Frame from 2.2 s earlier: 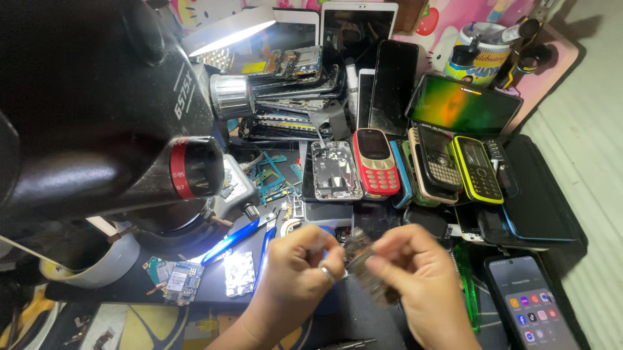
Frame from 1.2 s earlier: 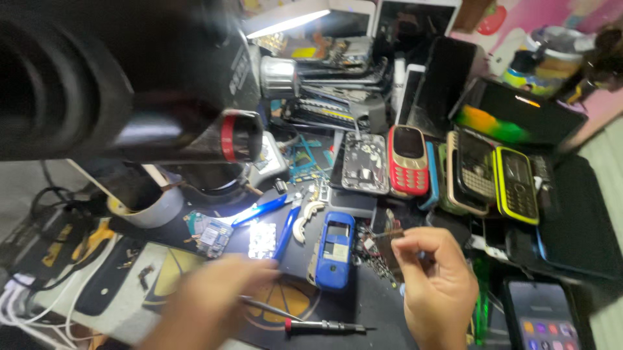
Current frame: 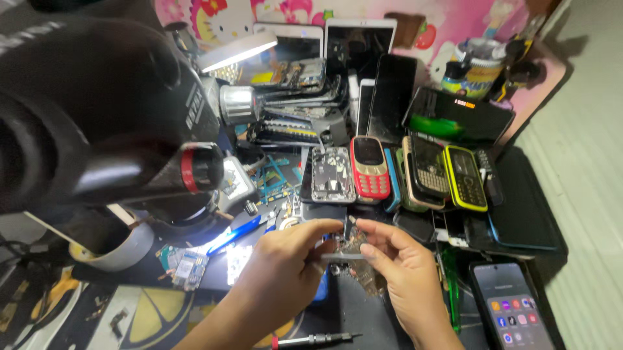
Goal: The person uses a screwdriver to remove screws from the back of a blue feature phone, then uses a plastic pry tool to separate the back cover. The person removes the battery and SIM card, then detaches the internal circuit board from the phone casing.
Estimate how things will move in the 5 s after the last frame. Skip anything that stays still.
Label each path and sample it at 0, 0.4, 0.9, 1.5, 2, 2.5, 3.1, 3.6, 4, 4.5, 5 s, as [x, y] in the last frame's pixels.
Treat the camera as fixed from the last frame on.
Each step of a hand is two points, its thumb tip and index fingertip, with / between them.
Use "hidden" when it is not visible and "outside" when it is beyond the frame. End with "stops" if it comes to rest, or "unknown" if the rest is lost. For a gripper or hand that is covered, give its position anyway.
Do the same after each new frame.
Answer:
small brown phone circuit board: [363, 264] [360, 264] [359, 280] [379, 269] [381, 265] [384, 261] [373, 263] [370, 263] [371, 261] [370, 255] [376, 263]
metal tweezers: [337, 257] [316, 239] [309, 234] [331, 266] [320, 323] [305, 319] stops
blue-handled flush cutters: [251, 232] [251, 232] [251, 232] [251, 232] [251, 232] [251, 232] [250, 229] [244, 230] [289, 234] [326, 235] [328, 239]
left hand: [323, 253]/[334, 228] [323, 244]/[330, 225] [332, 248]/[329, 239] [326, 254]/[326, 233] [286, 333]/[299, 321] outside/[291, 325] [269, 264]/[262, 255] [263, 245]/[259, 231] [292, 260]/[280, 239] [324, 260]/[333, 237] [330, 266]/[326, 216]
right hand: [365, 249]/[360, 226] [370, 250]/[360, 225] [359, 264]/[356, 243] [376, 250]/[369, 228] [388, 243]/[379, 224] [395, 241]/[390, 223] [384, 242]/[376, 225] [379, 243]/[372, 226] [379, 241]/[374, 223] [385, 242]/[394, 222] [381, 248]/[379, 216]

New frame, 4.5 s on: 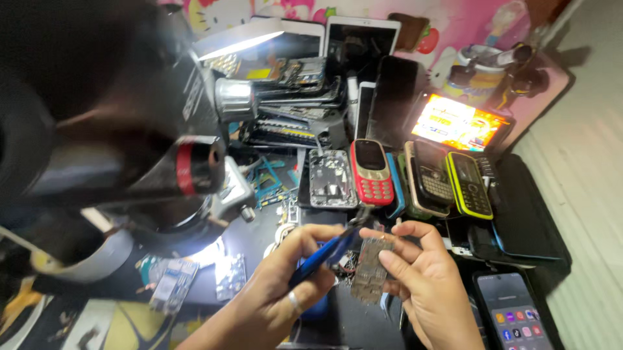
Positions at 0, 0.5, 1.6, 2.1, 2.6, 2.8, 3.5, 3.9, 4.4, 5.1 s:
small brown phone circuit board: [372, 269] [379, 277] [365, 287] [368, 293] [369, 290] [372, 290] [368, 293] [367, 298] [368, 303] [373, 313]
blue-handled flush cutters: [330, 251] [330, 254] [327, 261] [327, 262] [329, 261] [331, 263] [327, 263] [327, 266] [327, 267] [312, 262]
left hand: [328, 279]/[336, 252] [331, 284]/[327, 229] [329, 283]/[324, 251] [328, 291]/[336, 240] [334, 291]/[333, 250] [334, 294]/[333, 248] [331, 289]/[330, 237] [331, 293]/[333, 241] [331, 296]/[333, 247] [289, 279]/[314, 238]
right hand: [387, 255]/[396, 233] [384, 262]/[380, 226] [368, 279]/[360, 239] [369, 281]/[363, 238] [372, 278]/[366, 236] [373, 276]/[368, 236] [369, 282]/[361, 240] [367, 288]/[356, 246] [365, 291]/[352, 251] [368, 296]/[357, 248]

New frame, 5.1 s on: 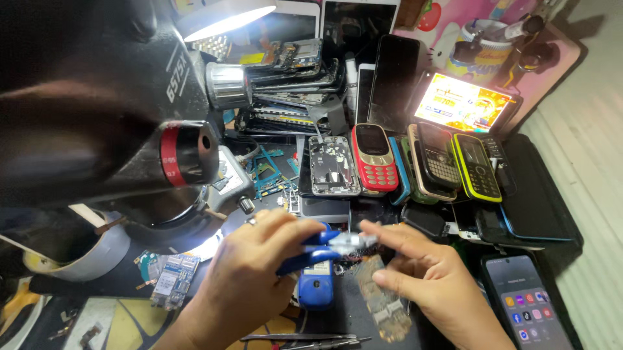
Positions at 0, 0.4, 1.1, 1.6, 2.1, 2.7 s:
small brown phone circuit board: [383, 298] [341, 305] [361, 313] [363, 277] [367, 252] [372, 244]
blue-handled flush cutters: [320, 248] [324, 248] [318, 248] [314, 240] [335, 243] [354, 260]
left hand: [296, 265]/[322, 223] [299, 268]/[322, 223] [298, 264]/[313, 221] [319, 267]/[317, 224] [341, 273]/[331, 231] [362, 294]/[349, 242]
right hand: [377, 282]/[365, 233] [339, 277]/[324, 255] [351, 289]/[332, 270] [370, 255]/[367, 218] [389, 235]/[383, 215] [395, 234]/[389, 212]

